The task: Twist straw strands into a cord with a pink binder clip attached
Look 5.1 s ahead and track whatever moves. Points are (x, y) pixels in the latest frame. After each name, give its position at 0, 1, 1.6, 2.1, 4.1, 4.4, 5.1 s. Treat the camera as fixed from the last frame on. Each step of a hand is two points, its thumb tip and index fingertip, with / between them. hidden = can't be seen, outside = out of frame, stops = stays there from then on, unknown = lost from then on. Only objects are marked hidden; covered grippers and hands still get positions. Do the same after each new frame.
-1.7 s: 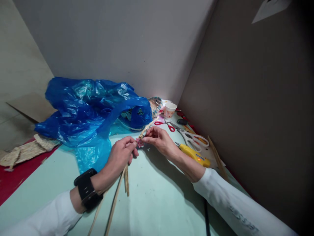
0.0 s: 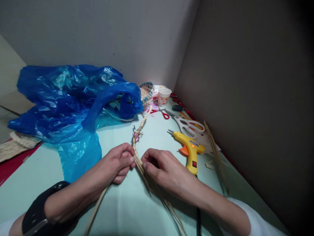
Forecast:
left hand: (140, 156)/(134, 158) (139, 158)/(136, 166) (141, 157)/(139, 166) (139, 160)/(139, 161) unknown
right hand: (146, 163)/(145, 169) (136, 173)/(141, 159) (168, 141)/(173, 143) (145, 157)/(142, 150) (137, 159)/(136, 172) (137, 158)/(138, 168) (141, 160)/(142, 172)

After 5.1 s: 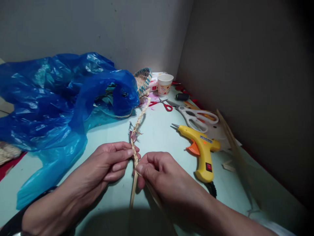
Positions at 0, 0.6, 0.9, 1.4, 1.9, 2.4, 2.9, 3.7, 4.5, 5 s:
braided straw cord: (134, 151) (133, 151) (132, 150) (134, 150) (132, 149) (131, 158) (131, 157) (129, 158) (129, 161) (130, 156)
left hand: (138, 152)/(135, 155) (140, 152)/(134, 157) (141, 153)/(134, 159) (139, 151)/(135, 155) (141, 154)/(135, 153) (143, 181)/(141, 182) (132, 171)/(127, 187) (133, 171)/(126, 188) (134, 181)/(126, 194) (134, 179)/(128, 197)
right hand: (138, 166)/(139, 182) (137, 167)/(139, 184) (137, 167)/(140, 183) (138, 166)/(145, 182) (140, 178)/(149, 183) (134, 174)/(132, 194) (137, 176)/(139, 195) (127, 201)/(127, 209) (139, 183)/(143, 200) (127, 164)/(133, 165)

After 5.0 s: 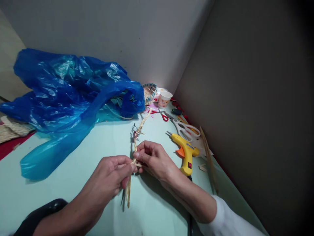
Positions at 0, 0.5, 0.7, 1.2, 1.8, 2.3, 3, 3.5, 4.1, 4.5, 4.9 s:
left hand: (137, 165)/(131, 177) (135, 166)/(128, 181) (136, 169)/(130, 180) (136, 171)/(127, 186) (132, 178)/(128, 195) (132, 172)/(130, 181) (143, 165)/(137, 166) (140, 165)/(132, 174) (136, 169)/(124, 180) (141, 173)/(127, 180) (136, 168)/(124, 176)
right hand: (132, 154)/(135, 156) (129, 163)/(134, 156) (131, 165)/(134, 160) (134, 166)/(132, 176) (133, 165)/(130, 176) (134, 166)/(131, 179) (136, 166)/(132, 170) (141, 168)/(139, 163) (135, 195)/(129, 192) (132, 180)/(132, 183) (140, 131)/(133, 127)

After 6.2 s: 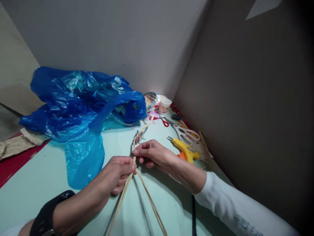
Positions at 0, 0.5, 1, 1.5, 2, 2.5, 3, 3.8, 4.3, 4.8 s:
braided straw cord: (134, 155) (132, 148) (131, 146) (133, 144) (134, 143) (133, 147) (135, 153) (137, 156) (138, 154) (140, 155)
left hand: (141, 165)/(134, 170) (132, 161)/(127, 163) (136, 160)/(125, 166) (131, 157)/(123, 159) (130, 154)/(127, 151) (135, 159)/(127, 162) (140, 168)/(131, 175) (138, 167)/(128, 179) (139, 169)/(130, 184) (139, 165)/(130, 177)
right hand: (132, 154)/(135, 157) (146, 134)/(143, 130) (137, 137)/(132, 134) (138, 139)/(136, 137) (137, 139)/(135, 136) (138, 141)/(134, 136) (145, 139)/(140, 137) (140, 169)/(139, 174) (141, 166)/(140, 173) (142, 167)/(141, 174)

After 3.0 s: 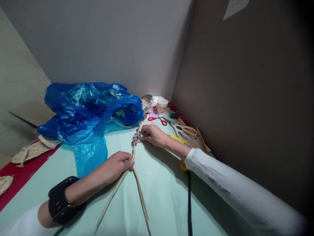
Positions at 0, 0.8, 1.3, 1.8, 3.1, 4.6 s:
left hand: (137, 163)/(130, 170) (137, 163)/(127, 173) (136, 164)/(130, 178) (137, 161)/(129, 172) (145, 160)/(140, 167) (141, 162)/(131, 169)
right hand: (143, 138)/(139, 137) (138, 164)/(137, 169) (139, 161)/(138, 168) (140, 162)/(138, 168) (140, 162)/(139, 164) (133, 189)/(131, 191)

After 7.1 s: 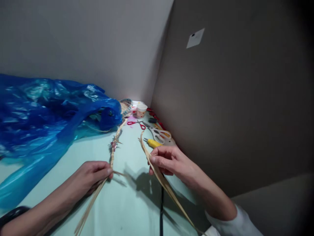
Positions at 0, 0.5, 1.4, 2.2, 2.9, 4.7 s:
wide dried straw strip: (164, 182) (129, 193) (126, 195) (123, 200) (124, 202) (126, 208)
right hand: (151, 157)/(153, 165) (119, 170)/(117, 173) (118, 173)/(120, 180) (114, 171)/(116, 175) (113, 170)/(113, 176) unknown

